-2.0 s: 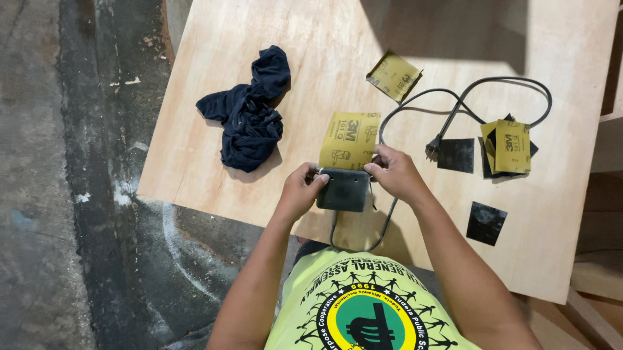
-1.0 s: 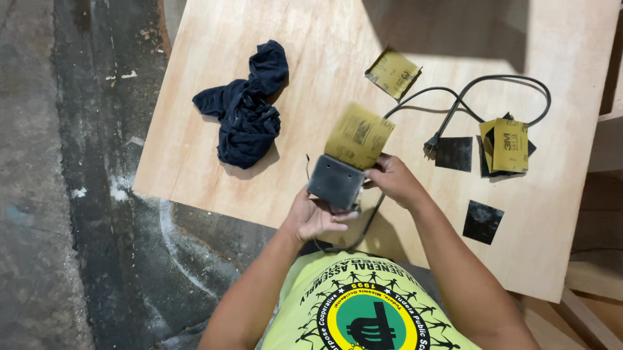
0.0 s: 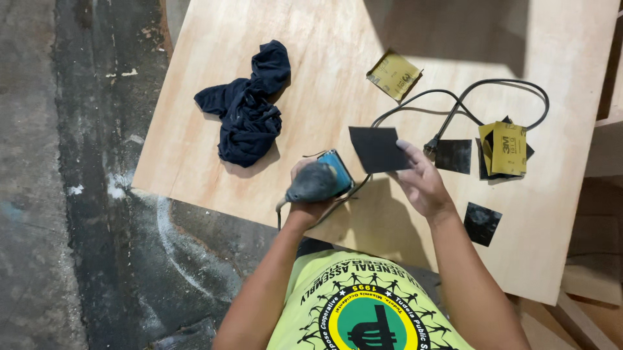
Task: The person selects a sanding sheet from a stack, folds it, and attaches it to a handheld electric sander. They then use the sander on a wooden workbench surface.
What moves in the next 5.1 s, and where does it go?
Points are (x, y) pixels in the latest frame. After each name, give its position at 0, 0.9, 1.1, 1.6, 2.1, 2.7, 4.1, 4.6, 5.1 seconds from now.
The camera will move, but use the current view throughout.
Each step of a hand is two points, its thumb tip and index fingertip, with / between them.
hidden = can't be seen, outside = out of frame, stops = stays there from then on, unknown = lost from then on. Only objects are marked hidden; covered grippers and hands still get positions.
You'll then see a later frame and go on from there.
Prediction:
blue electric palm sander: (321, 179) (341, 183) (341, 183) (341, 183) (341, 162) (313, 151) (315, 209) (329, 225) (328, 228)
black sandpaper sheet with yellow backing: (380, 149) (383, 174) (382, 176) (378, 157) (374, 170) (382, 158) (360, 162) (368, 171) (348, 184)
left hand: (325, 203)/(321, 185) (339, 232)/(316, 233) (350, 184)/(342, 174) (363, 152)/(353, 152) (337, 201)/(331, 160) (324, 198)/(307, 170) (340, 224)/(307, 195) (343, 231)/(318, 201) (340, 240)/(315, 196)
right hand: (399, 175)/(398, 144) (391, 177)/(399, 166) (388, 181)/(400, 138) (391, 163)/(403, 151) (378, 175)/(382, 182) (373, 163)/(372, 162) (355, 175)/(359, 193) (368, 183)/(368, 183) (355, 192)/(352, 185)

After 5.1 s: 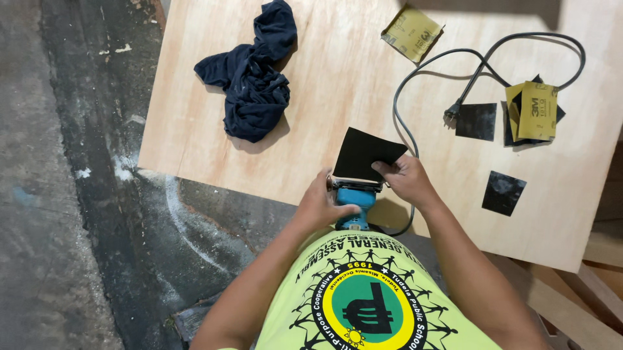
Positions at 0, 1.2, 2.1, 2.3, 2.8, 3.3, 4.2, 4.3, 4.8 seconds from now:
blue electric palm sander: (354, 202) (356, 204) (358, 203) (359, 203) (360, 203) (357, 201) (369, 191) (364, 191) (357, 184)
black sandpaper sheet with yellow backing: (367, 156) (365, 159) (364, 158) (363, 158) (361, 164) (357, 173) (367, 157) (360, 155) (350, 151)
left hand: (360, 214)/(332, 170) (339, 173)/(338, 174) (344, 180)/(337, 177) (345, 179)/(337, 180) (346, 180)/(350, 176) (337, 212)/(350, 178) (343, 197)/(355, 148) (338, 195)/(346, 151) (334, 185)/(341, 148)
right hand: (375, 164)/(371, 157) (385, 180)/(386, 174) (382, 180)/(382, 168) (382, 177)/(386, 156) (378, 181)/(374, 170) (376, 218)/(370, 184) (388, 207)/(392, 146) (380, 201)/(382, 154) (386, 171)/(377, 151)

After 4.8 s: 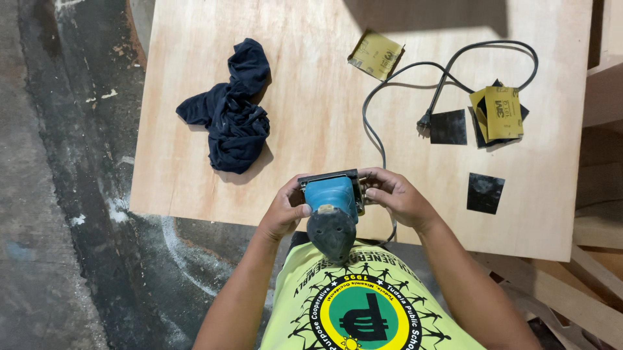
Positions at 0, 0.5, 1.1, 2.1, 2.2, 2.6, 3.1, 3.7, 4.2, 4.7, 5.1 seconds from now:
black sandpaper sheet with yellow backing: (328, 175) (325, 172) (324, 172) (322, 180) (321, 181) (318, 186) (319, 184) (319, 180) (320, 177) (318, 179) (317, 184)
left hand: (316, 210)/(320, 172) (308, 204)/(313, 174) (307, 196)/(313, 178) (303, 181)/(299, 187) (305, 181)/(301, 187) (304, 184)/(303, 190) (303, 181)/(301, 190) (300, 207)/(303, 188) (301, 207)/(302, 187) (300, 204)/(309, 170) (297, 205)/(310, 177)
right hand: (365, 190)/(354, 171) (351, 190)/(348, 172) (350, 191)/(347, 176) (358, 171)/(341, 178) (351, 164)/(334, 159) (332, 173)/(323, 179) (344, 177)/(331, 174) (351, 176)/(337, 169) (350, 174)/(337, 165) (347, 176)/(337, 164) (344, 182)/(331, 179)

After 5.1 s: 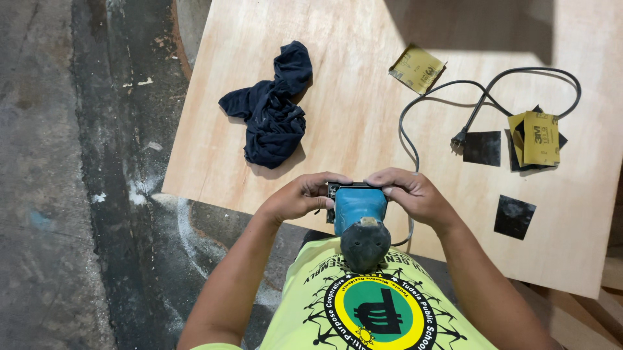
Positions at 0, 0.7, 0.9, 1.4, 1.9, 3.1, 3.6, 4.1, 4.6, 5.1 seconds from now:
blue electric palm sander: (360, 221) (362, 224) (362, 224) (360, 227) (364, 226) (370, 206) (367, 182) (347, 166) (352, 183) (356, 188)
black sandpaper sheet with yellow backing: (356, 185) (368, 188) (364, 187) (346, 189) (348, 189) (373, 172) (380, 150) (363, 147) (360, 159) (373, 172)
left hand: (335, 202)/(351, 177) (335, 207)/(351, 182) (336, 206)/(353, 180) (339, 213)/(345, 178) (329, 227)/(326, 215) (391, 249)/(354, 195) (360, 193)/(348, 169) (319, 163)/(357, 170) (332, 185)/(359, 193) (332, 183)/(351, 198)
right hand: (383, 186)/(371, 181) (363, 198)/(361, 186) (359, 209)/(352, 180) (360, 206)/(352, 188) (365, 205)/(355, 188) (394, 179)/(381, 175) (391, 160)/(391, 124) (363, 178)/(367, 148) (362, 181)/(363, 165) (374, 180)/(370, 159)

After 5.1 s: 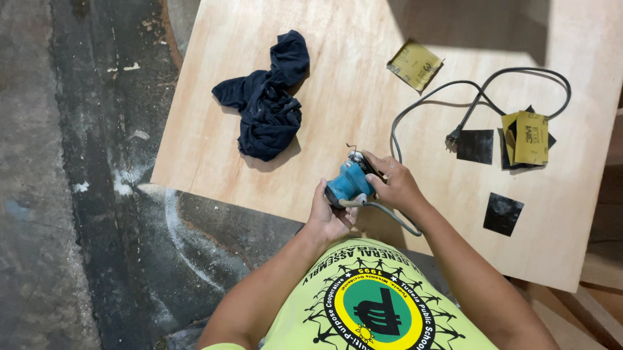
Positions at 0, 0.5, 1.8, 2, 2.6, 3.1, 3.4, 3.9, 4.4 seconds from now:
left hand: (327, 176)/(346, 192) (322, 184)/(356, 201) (361, 165)/(364, 162) (361, 168)/(363, 164) (365, 169)/(367, 169) (367, 167)/(364, 164) (363, 164)/(363, 166) (367, 160)/(365, 168) (360, 164)/(365, 169)
right hand: (370, 175)/(367, 153) (369, 177)/(367, 158) (378, 183)/(378, 179) (373, 185)/(377, 177) (372, 184)/(375, 175) (374, 182)/(376, 178) (371, 183)/(374, 179) stops

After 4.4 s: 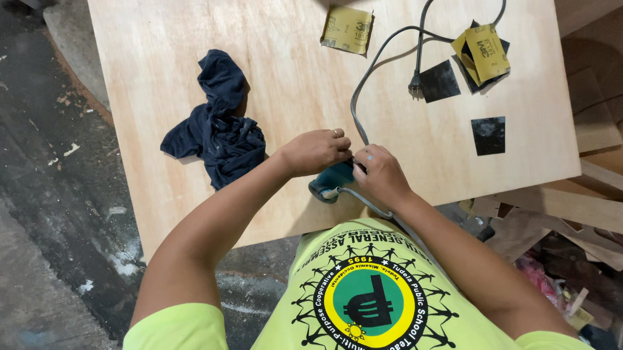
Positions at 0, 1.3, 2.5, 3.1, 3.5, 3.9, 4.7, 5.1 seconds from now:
black sandpaper sheet with yellow backing: (350, 160) (350, 161) (351, 159) (356, 163) (355, 163) (333, 149) stops
left hand: (339, 154)/(346, 156) (337, 147)/(346, 155) (335, 158)/(337, 157) (341, 164)/(347, 156) (343, 171)/(346, 159) (341, 176)/(320, 128) (342, 168)/(324, 130) (340, 167)/(327, 129)
right hand: (356, 167)/(357, 164) (358, 169)/(360, 166) (366, 172)/(359, 169) (362, 184)/(363, 170) (361, 177)/(360, 166) (346, 165)/(341, 155) (345, 163)/(337, 158) (346, 157)/(338, 157)

